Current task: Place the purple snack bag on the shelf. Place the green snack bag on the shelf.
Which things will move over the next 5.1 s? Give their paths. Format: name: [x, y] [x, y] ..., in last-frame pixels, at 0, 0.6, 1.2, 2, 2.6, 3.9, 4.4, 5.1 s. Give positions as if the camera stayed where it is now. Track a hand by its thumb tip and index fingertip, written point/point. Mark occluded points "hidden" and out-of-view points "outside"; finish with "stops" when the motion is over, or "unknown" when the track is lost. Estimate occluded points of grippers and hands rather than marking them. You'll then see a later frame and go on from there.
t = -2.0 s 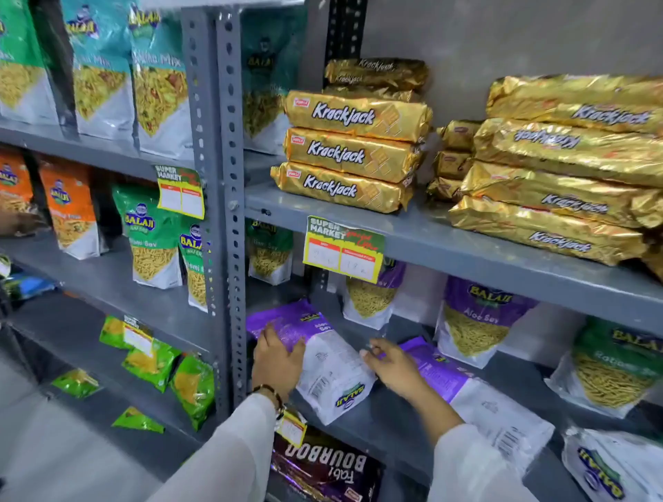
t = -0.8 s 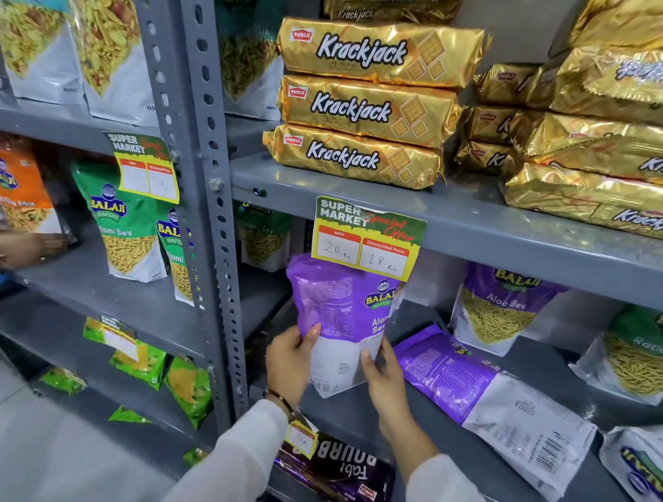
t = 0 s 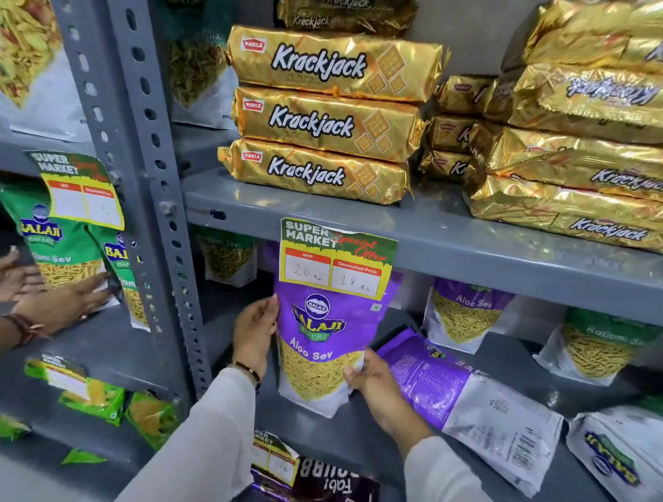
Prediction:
purple Aloo Sev snack bag: [323, 336] [300, 340] stops
purple Aloo Sev snack bag: [466, 404] [460, 403] [487, 369] [510, 387] [485, 366] [456, 363] stops
green Ratlami Sev snack bag: [622, 453] [622, 453] [622, 453] [622, 453] [622, 453] outside outside outside
left hand: [278, 300]/[287, 300] [418, 396]/[424, 401] [461, 368]/[469, 361] [453, 320]/[463, 325] [441, 345]/[450, 345] [612, 439]/[630, 450] [594, 433]/[604, 425] [609, 439]/[625, 419]
right hand: [341, 371]/[339, 355] [510, 390]/[507, 382] [521, 426]/[526, 399] [554, 455]/[535, 421] [520, 402]/[513, 386] outside outside outside

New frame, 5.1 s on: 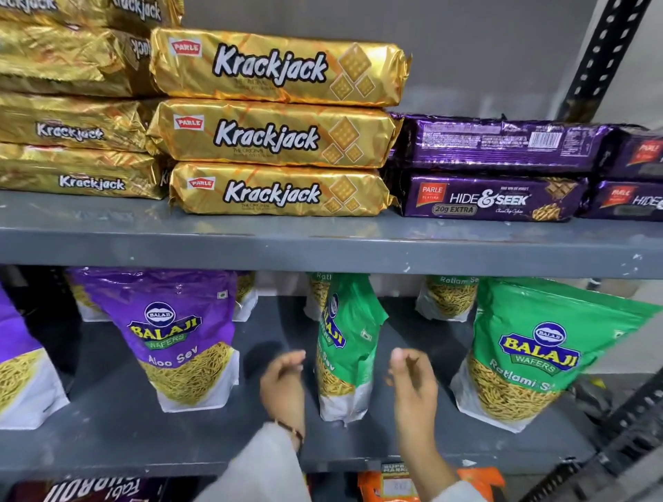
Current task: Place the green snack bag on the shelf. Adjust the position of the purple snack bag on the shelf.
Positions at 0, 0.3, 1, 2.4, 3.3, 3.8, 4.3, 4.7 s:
green Ratlami Sev snack bag: [347, 347] [349, 345] [346, 336] [346, 336] [346, 336] [348, 336] [351, 335] [374, 342]
green Ratlami Sev snack bag: [534, 352] [534, 352] [534, 352] [465, 330] [511, 346] stops
left hand: [300, 367]/[308, 346] [325, 337]/[331, 327] [330, 370]/[324, 370] [494, 396]/[492, 357] [296, 410]/[316, 395] [311, 409]/[314, 361] [309, 418]/[300, 364] [142, 436]/[148, 412]
right hand: [379, 359]/[385, 364] [351, 377]/[368, 372] [453, 354]/[453, 350] [565, 368]/[530, 361] [454, 403]/[463, 381] [378, 381]/[380, 370] [382, 386]/[389, 371] [289, 404]/[282, 393]

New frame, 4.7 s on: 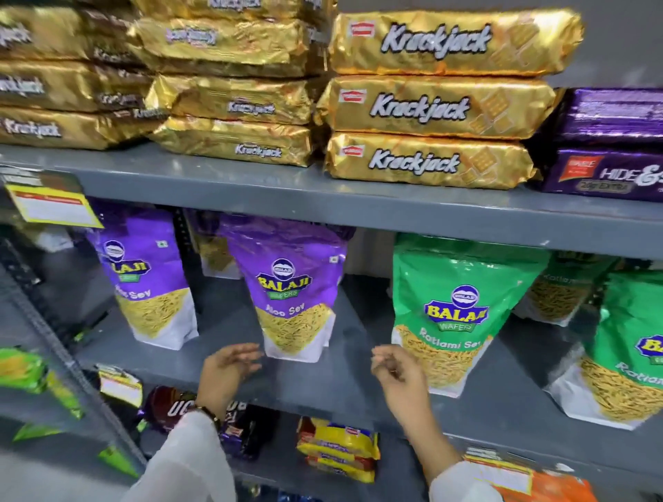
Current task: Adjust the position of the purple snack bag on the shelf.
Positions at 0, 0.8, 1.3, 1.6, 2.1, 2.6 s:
purple Aloo Sev snack bag: [143, 277] [143, 277] [143, 277] [143, 277] [156, 279] [167, 278]
left hand: [253, 368]/[257, 350] [247, 345]/[256, 304] [238, 347]/[243, 306] [127, 340]/[136, 323] [102, 288]/[134, 286] [128, 299]/[142, 292]
right hand: [376, 367]/[373, 354] [289, 346]/[305, 326] [298, 349]/[317, 330] [257, 351]/[254, 346] [160, 324]/[172, 309] [164, 321]/[175, 307]

